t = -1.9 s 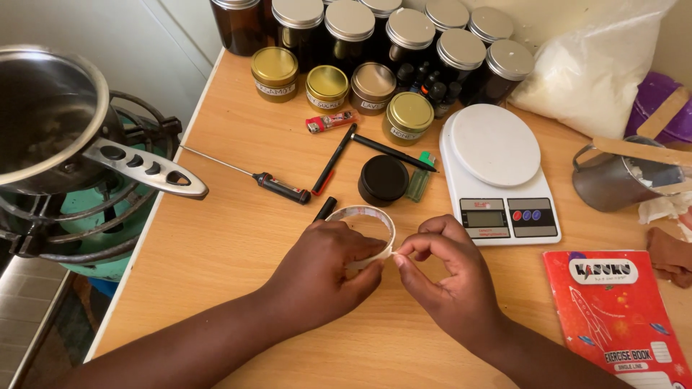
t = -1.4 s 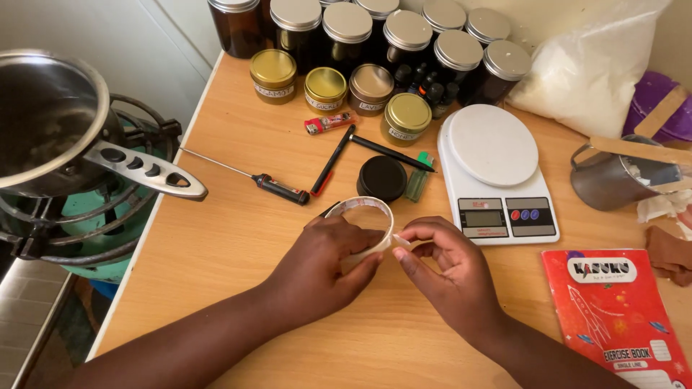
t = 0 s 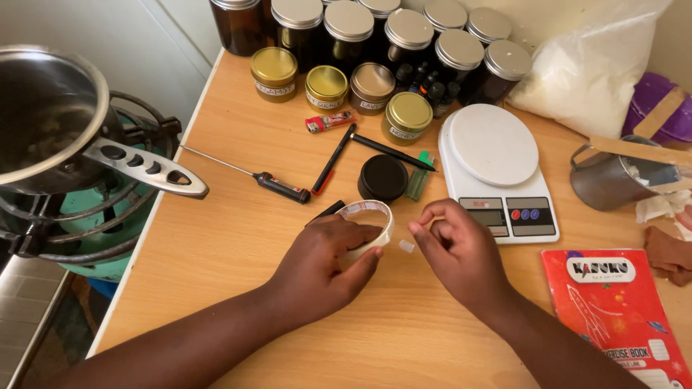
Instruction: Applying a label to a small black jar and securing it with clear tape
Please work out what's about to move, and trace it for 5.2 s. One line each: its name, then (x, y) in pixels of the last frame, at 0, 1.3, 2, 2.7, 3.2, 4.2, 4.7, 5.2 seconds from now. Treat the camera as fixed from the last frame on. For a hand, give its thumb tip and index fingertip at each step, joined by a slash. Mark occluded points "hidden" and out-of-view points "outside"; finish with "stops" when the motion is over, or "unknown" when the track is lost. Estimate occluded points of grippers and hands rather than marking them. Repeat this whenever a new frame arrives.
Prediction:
roll of tape: (361, 228) (375, 237) (366, 232) (363, 233) (362, 234) (371, 249) (371, 254) (372, 255)
left hand: (381, 249)/(370, 259) (381, 256)/(388, 254) (378, 262)/(387, 257) (374, 263)/(350, 273) (383, 260)/(356, 276) (376, 277)/(352, 292) (369, 270)/(371, 280) (371, 268)/(354, 282)
right hand: (412, 230)/(421, 232) (412, 262)/(416, 269) (395, 260)/(398, 260) (392, 258)/(388, 258) (392, 260)/(391, 252) (384, 278)/(390, 274) (393, 268)/(391, 264) (392, 270)/(392, 268)

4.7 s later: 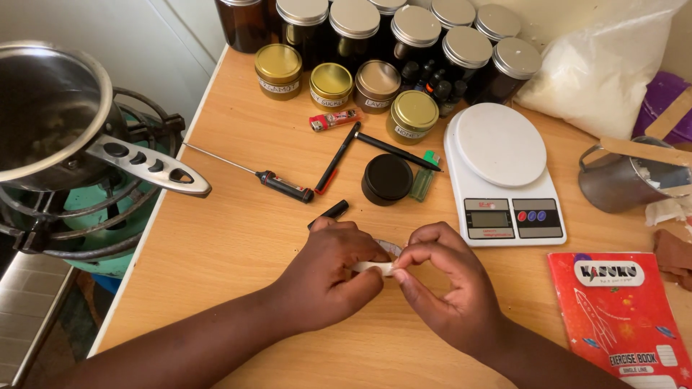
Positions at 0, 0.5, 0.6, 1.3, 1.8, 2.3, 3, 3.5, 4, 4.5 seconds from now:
roll of tape: (376, 256) (377, 257) (377, 257) (378, 259) (376, 261) (379, 263) (377, 243) (363, 231) (366, 230) (361, 228)
left hand: (374, 273)/(376, 282) (376, 271)/(359, 285) (378, 272)/(358, 286) (379, 268)/(355, 284) (378, 266)/(347, 277) (380, 268)/(358, 284) (377, 268)/(368, 276) (374, 265)/(352, 275) (378, 262)/(370, 269) (375, 256)/(359, 267)
right hand: (399, 271)/(396, 266) (397, 273)/(398, 271) (398, 274)/(398, 273) (401, 277)/(398, 273) (402, 278)/(399, 275) (403, 281)/(399, 278) (408, 263)/(406, 263) (411, 265)/(411, 269) (412, 247)/(410, 247) (409, 244)/(407, 244)

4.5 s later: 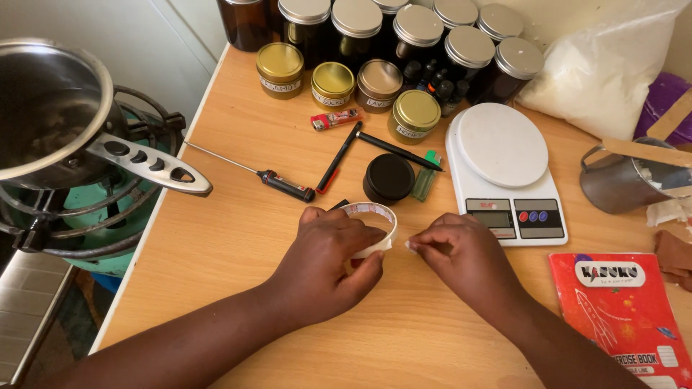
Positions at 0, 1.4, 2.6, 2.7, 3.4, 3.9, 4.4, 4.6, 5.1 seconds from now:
roll of tape: (363, 228) (377, 238) (372, 234) (372, 235) (370, 234) (370, 239) (374, 251) (376, 255) (376, 260)
left hand: (377, 257)/(361, 267) (384, 257)/(377, 270) (377, 262)/(369, 274) (378, 265)/(374, 275) (377, 267)/(354, 278) (388, 265)/(362, 281) (384, 280)/(377, 297) (387, 281)/(377, 298) (370, 269)/(386, 282)
right hand: (410, 244)/(409, 244) (407, 261)/(411, 266) (426, 252)/(416, 246) (426, 247)/(417, 245) (397, 263)/(398, 264) (399, 263)/(398, 265) (391, 282)/(395, 277) (394, 281)/(398, 279) (397, 276)/(397, 271)

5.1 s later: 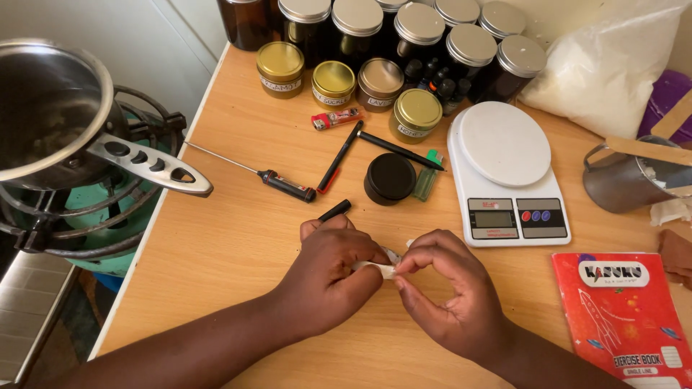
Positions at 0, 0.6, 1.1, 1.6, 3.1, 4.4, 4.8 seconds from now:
roll of tape: (376, 260) (377, 261) (376, 261) (377, 262) (380, 267) (376, 234) (384, 230)
left hand: (371, 270)/(387, 282) (384, 273)/(384, 290) (382, 269)/(382, 290) (381, 268)/(387, 284) (388, 264)/(392, 279) (373, 237)/(386, 243) (372, 250)/(401, 227)
right hand: (398, 277)/(397, 272) (398, 278)/(402, 278) (398, 279)/(401, 278) (398, 280)/(397, 278) (408, 283)/(407, 282) (413, 244)/(414, 249) (424, 234)/(431, 246)

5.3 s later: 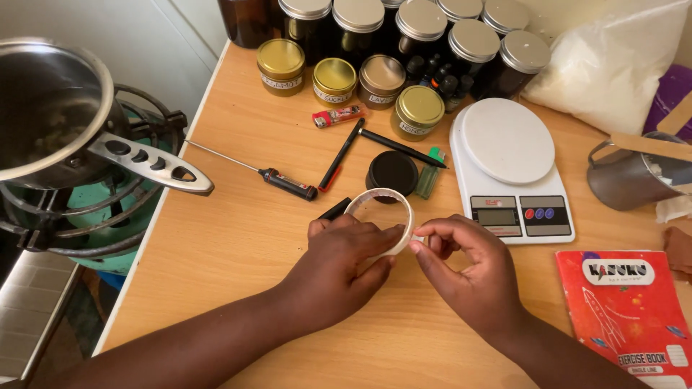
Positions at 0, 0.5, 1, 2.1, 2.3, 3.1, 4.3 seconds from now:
roll of tape: (379, 221) (385, 235) (383, 229) (383, 222) (384, 219) (367, 224) (362, 201)
left hand: (386, 262)/(412, 237) (390, 263)/(383, 269) (393, 252)/(401, 246) (391, 247)/(402, 240) (390, 249)/(401, 236) (375, 229)/(379, 229) (373, 232)/(379, 226)
right hand: (415, 243)/(414, 236) (416, 242)/(419, 246) (422, 238)/(424, 246) (423, 231)/(422, 233) (426, 234)/(428, 240) (442, 236)/(443, 243) (454, 244)/(449, 231)

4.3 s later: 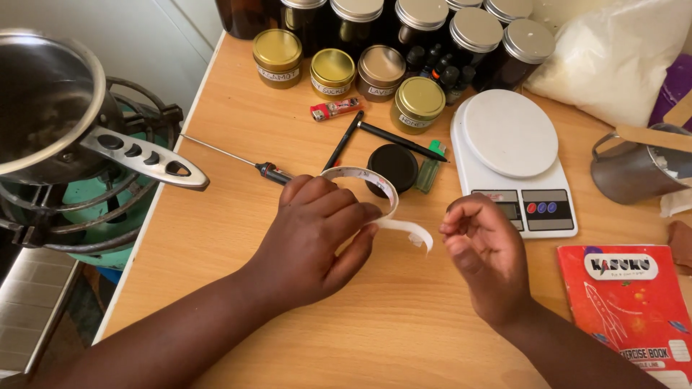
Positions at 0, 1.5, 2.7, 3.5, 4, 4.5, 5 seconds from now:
roll of tape: (360, 194) (360, 193) (355, 181) (342, 175) (339, 180) (334, 183) (366, 201)
left hand: (371, 227)/(378, 220) (369, 212)/(367, 209) (375, 222)/(371, 216) (369, 207)/(362, 207) (365, 208)/(358, 211) (361, 207)/(353, 213) (383, 240)/(378, 236)
right hand: (453, 239)/(449, 225) (461, 242)/(463, 246) (423, 236)/(427, 228) (432, 224)/(434, 220) (438, 214)/(438, 216) (439, 222)/(443, 229) (453, 224)/(446, 216)

